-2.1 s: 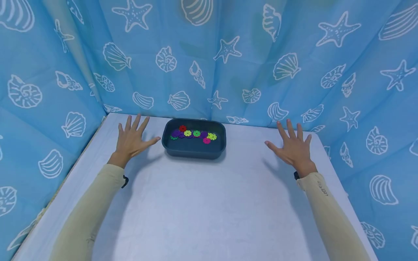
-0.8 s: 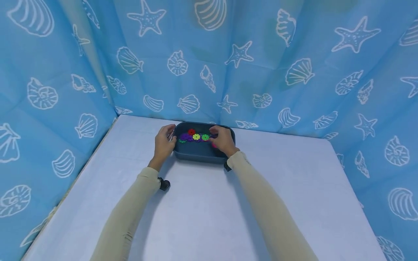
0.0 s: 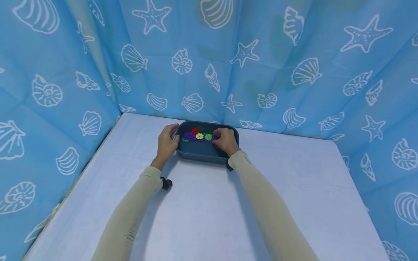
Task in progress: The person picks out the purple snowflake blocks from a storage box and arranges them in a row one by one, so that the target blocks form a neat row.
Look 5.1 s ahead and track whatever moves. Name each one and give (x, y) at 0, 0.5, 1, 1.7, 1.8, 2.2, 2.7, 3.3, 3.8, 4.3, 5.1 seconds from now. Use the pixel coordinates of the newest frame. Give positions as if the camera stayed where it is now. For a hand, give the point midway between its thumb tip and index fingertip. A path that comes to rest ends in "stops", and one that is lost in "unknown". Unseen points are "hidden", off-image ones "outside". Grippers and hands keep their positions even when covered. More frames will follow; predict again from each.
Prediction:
purple snowflake block: (215, 137) (215, 136) (214, 133) (239, 127) (244, 129) (249, 139) (249, 145) stops
right hand: (216, 137) (216, 136) (214, 132) (239, 127) (244, 128) (250, 139) (249, 144) (249, 145) (249, 145) (238, 127) (214, 138)

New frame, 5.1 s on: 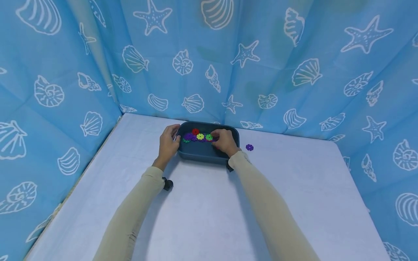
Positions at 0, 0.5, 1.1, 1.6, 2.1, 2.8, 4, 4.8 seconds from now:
purple snowflake block: (215, 139) (215, 140) (214, 140) (217, 131) (245, 128) (259, 147) stops
right hand: (214, 138) (214, 139) (214, 137) (218, 129) (245, 127) (259, 146) (252, 136) (207, 136)

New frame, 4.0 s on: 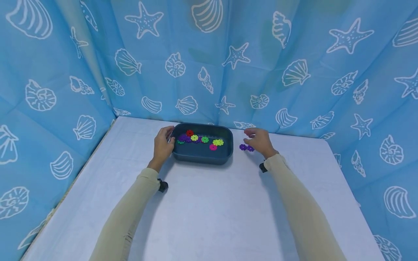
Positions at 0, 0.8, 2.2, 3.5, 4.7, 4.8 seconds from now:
right hand: (245, 136) (201, 137) (200, 139) (201, 138) (199, 134) (199, 133)

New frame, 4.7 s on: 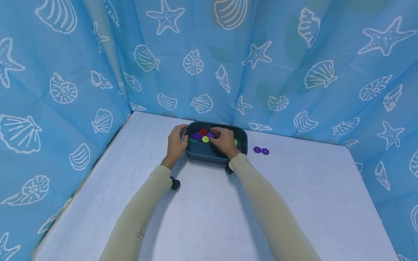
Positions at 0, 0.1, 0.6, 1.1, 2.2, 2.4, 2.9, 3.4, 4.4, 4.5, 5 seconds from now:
purple snowflake block: (211, 135) (211, 134) (230, 128) (264, 137) (275, 152) stops
right hand: (213, 133) (213, 133) (231, 127) (264, 135) (275, 150) (274, 151) (274, 151) (255, 133) (214, 138) stops

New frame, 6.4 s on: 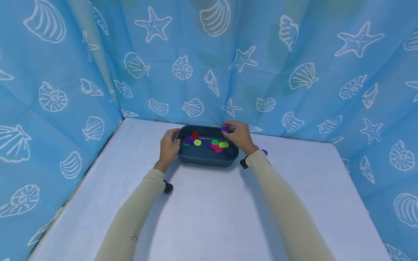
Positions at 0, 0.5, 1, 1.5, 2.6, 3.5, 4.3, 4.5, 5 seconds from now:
purple snowflake block: (225, 129) (262, 137) (275, 150) (274, 152) stops
right hand: (226, 129) (261, 136) (273, 148) (272, 151) (266, 143) (210, 139) (209, 146) stops

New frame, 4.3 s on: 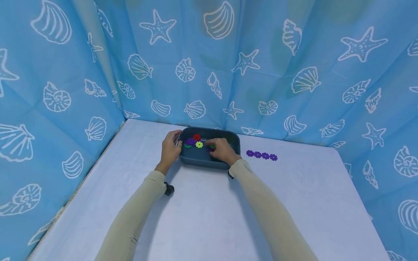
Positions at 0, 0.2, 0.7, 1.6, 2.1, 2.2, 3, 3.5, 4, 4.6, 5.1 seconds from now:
purple snowflake block: (212, 149) (211, 149) (209, 148) (208, 148) (208, 149) (208, 149) (207, 148) (207, 145) (219, 136) (271, 144) (282, 156)
right hand: (211, 148) (210, 148) (209, 148) (209, 148) (208, 148) (208, 148) (207, 147) (207, 144) (220, 136) (269, 143) (280, 155)

